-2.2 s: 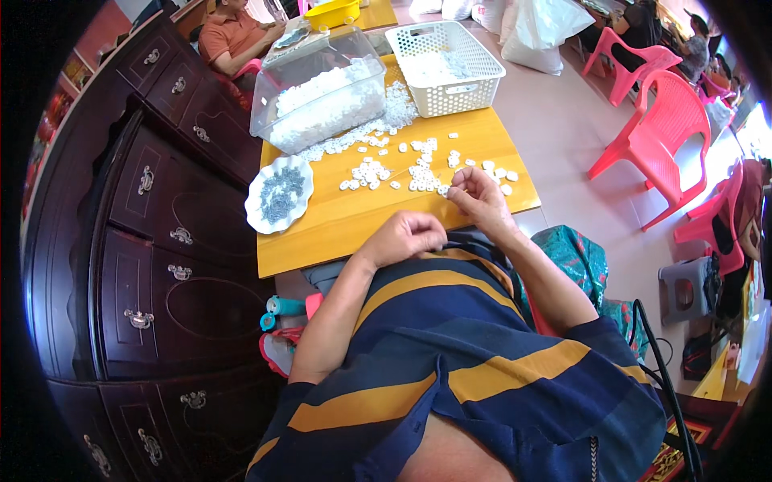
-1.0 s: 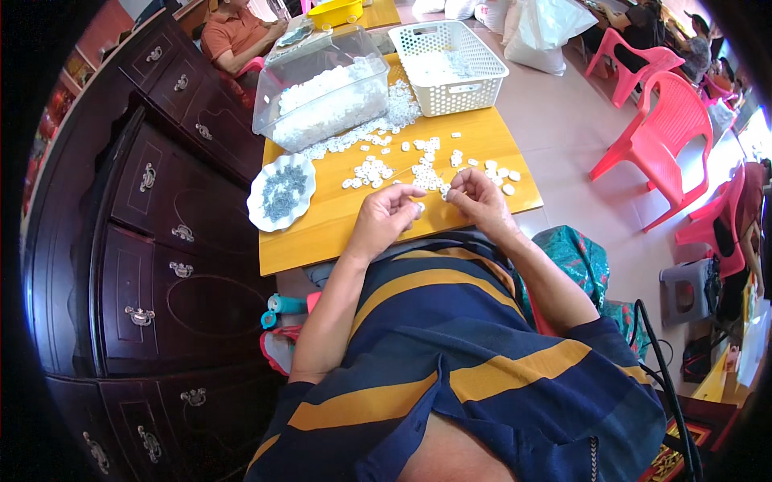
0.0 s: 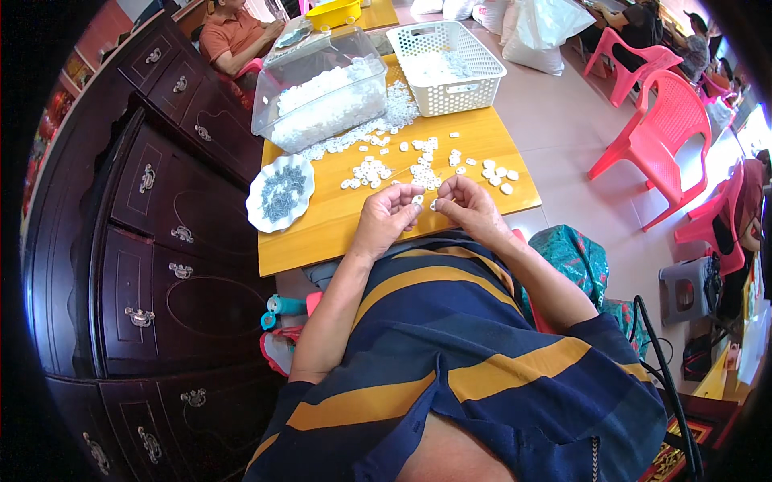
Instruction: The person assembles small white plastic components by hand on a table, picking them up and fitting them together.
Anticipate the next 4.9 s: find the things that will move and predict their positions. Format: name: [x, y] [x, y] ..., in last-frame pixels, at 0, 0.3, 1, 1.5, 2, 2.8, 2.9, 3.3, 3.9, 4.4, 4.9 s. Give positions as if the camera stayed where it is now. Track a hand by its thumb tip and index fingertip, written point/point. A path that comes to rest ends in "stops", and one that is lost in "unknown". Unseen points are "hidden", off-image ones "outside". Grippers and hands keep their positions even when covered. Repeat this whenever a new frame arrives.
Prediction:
small white plastic insert: [417, 200] [421, 202] [422, 203] [425, 205] [427, 208] [430, 214] [430, 213] [428, 207] [426, 205] [425, 212] [427, 204]
left hand: [419, 206]/[422, 195] [425, 208]/[425, 195] [425, 209]/[426, 195] [427, 211]/[429, 196] [428, 214]/[431, 200] [431, 219]/[435, 207] [431, 221]/[435, 208] [441, 222]/[434, 193] [434, 216]/[430, 192] [432, 217]/[430, 198] [433, 216]/[425, 196]
right hand: [437, 203]/[441, 197] [437, 205]/[441, 199] [436, 210]/[440, 203] [435, 210]/[439, 203] [437, 211]/[439, 204] [436, 213]/[436, 216] stops

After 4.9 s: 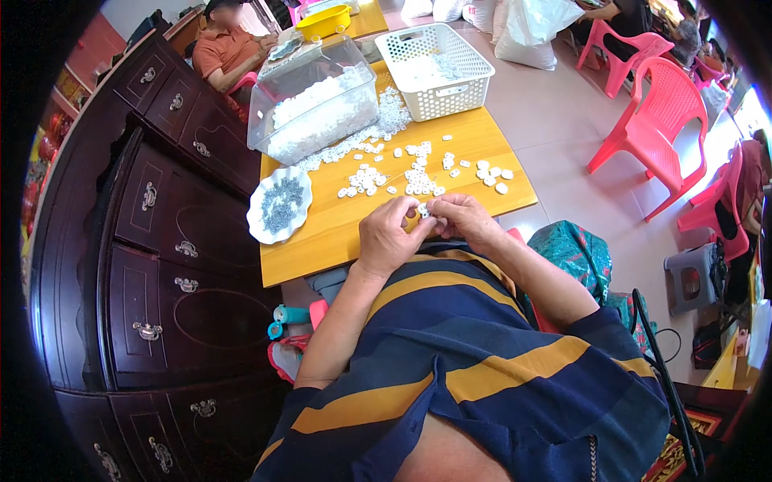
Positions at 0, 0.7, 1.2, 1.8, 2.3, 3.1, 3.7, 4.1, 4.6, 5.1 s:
white oval plastic shell: [425, 211] [423, 206] [422, 204] [424, 207] [425, 201] [443, 186] [441, 188] [441, 185] [438, 191] [430, 199]
small white plastic insert: [422, 208] [420, 207] [420, 206] [421, 213] [417, 211] [401, 213] stops
left hand: [429, 220]/[419, 201] [422, 213]/[424, 199] [421, 209]/[417, 195] [418, 209]/[414, 197] [414, 207]/[411, 198] [395, 186]/[391, 181] [388, 172]/[383, 170] [391, 197]/[396, 195] [402, 194]/[414, 190] [410, 191]/[420, 194]
right hand: [430, 204]/[430, 216] [429, 204]/[425, 205] [428, 201]/[427, 202] [428, 208]/[420, 205] [430, 206]/[421, 197] [446, 189]/[441, 185] [446, 192]/[440, 188] [445, 191]/[440, 186] [443, 194]/[437, 191] [436, 201]/[431, 199]

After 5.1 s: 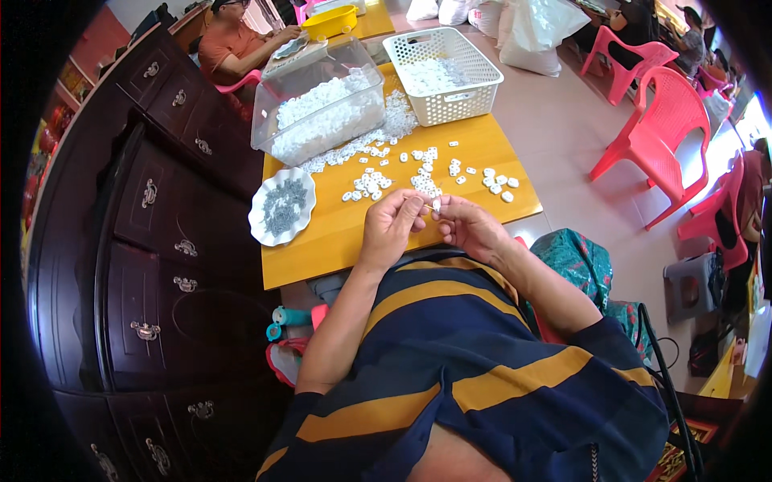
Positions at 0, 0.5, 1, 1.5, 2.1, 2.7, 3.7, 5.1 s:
white oval plastic shell: [437, 205] [434, 208] [435, 209] [435, 212] [440, 208] [439, 205] [459, 191] hidden
left hand: [418, 198]/[427, 201] [422, 200]/[429, 206] [422, 198]/[430, 207] [424, 200]/[430, 211] [426, 204]/[433, 216] [393, 207]/[385, 203] [417, 209]/[414, 217] [396, 198]/[399, 204]
right hand: [443, 208]/[438, 205] [440, 212]/[435, 209] [441, 212]/[436, 210] [440, 214]/[433, 212] [445, 206]/[439, 214] [445, 209]/[442, 208] [461, 196]/[460, 195] [410, 211]/[417, 206]

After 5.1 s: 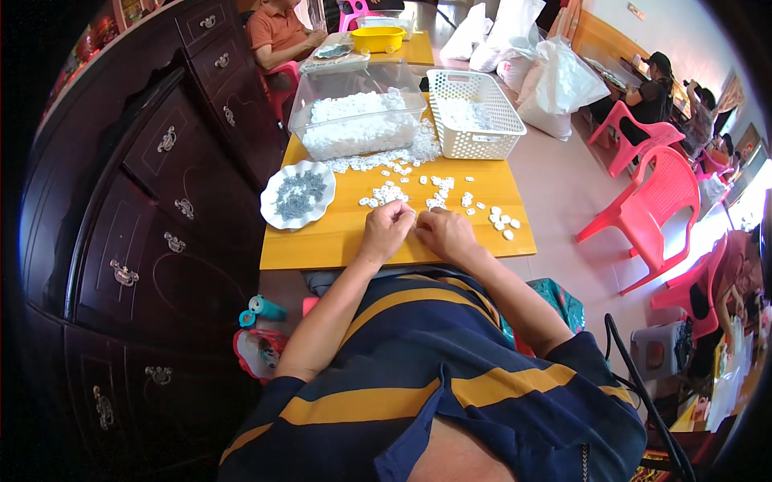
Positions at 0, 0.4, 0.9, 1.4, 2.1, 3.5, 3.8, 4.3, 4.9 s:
left hand: [410, 214]/[411, 220] [405, 210]/[406, 216] [406, 210]/[406, 217] [430, 234]/[426, 237] [440, 240]/[435, 238] [432, 234]/[430, 237] stops
right hand: [418, 230]/[425, 227] [415, 225]/[421, 222] [407, 226]/[420, 226] [442, 233]/[443, 237] [448, 237]/[447, 245] [442, 239]/[444, 235] stops

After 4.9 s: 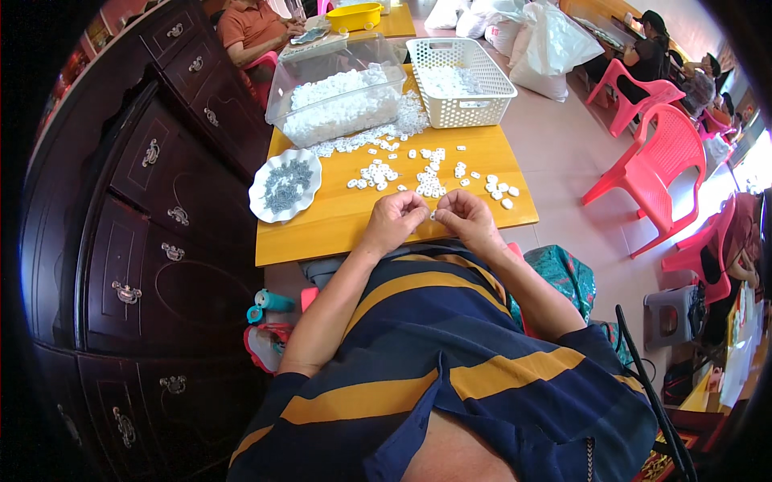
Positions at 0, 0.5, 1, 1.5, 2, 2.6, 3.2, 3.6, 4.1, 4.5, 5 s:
white oval plastic shell: hidden hidden hidden hidden hidden [461, 195] [453, 194] [427, 196] [431, 200] stops
small white plastic insert: [433, 216] [433, 218] [438, 211] [442, 204] [447, 198] [478, 175] [472, 181] [447, 200] [439, 206] stops
left hand: [425, 211]/[424, 214] [427, 214]/[427, 216] [429, 216]/[428, 220] [426, 212]/[425, 216] [421, 208]/[421, 207] [457, 197]/[456, 190] [453, 188]/[449, 184] [425, 199]/[427, 191] [429, 204]/[432, 196] stops
right hand: [438, 213]/[440, 209] [438, 215]/[441, 211] [435, 217]/[438, 213] [432, 213]/[437, 209] [451, 199]/[454, 195] [487, 175]/[487, 171] [478, 180]/[477, 177] [452, 198]/[451, 194] [444, 204]/[443, 201] stops

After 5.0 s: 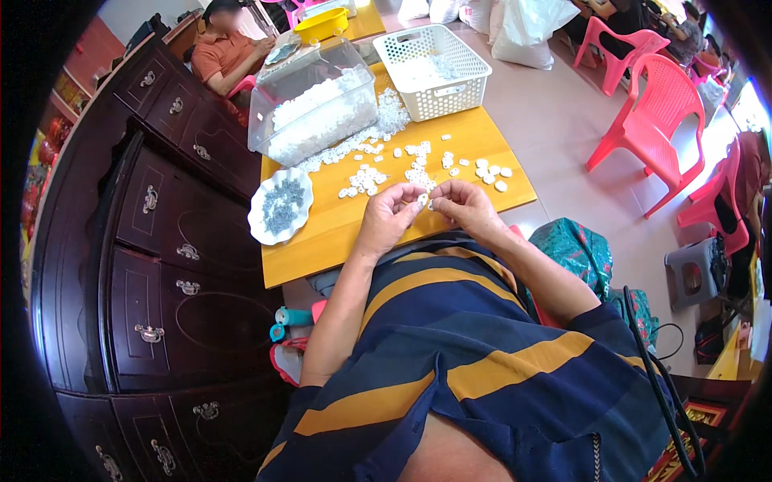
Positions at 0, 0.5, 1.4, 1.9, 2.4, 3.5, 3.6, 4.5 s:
white oval plastic shell: [423, 199] [425, 205] [425, 207] [430, 203] [459, 204] hidden hidden [478, 185]
small white plastic insert: [431, 204] [430, 206] [427, 207] [431, 203] [459, 204] hidden hidden [478, 185]
left hand: [422, 204]/[424, 194] [425, 208]/[429, 199] [432, 212]/[429, 197] [435, 208]/[433, 196] [419, 190]/[416, 184] [429, 170]/[426, 171] [429, 170]/[425, 171] [418, 162]/[416, 161]
right hand: [434, 202]/[432, 200] [434, 204]/[432, 203] [433, 201]/[430, 211] [436, 198]/[431, 208] [461, 197]/[468, 202] [470, 188]/[477, 182] [471, 187]/[477, 181] outside

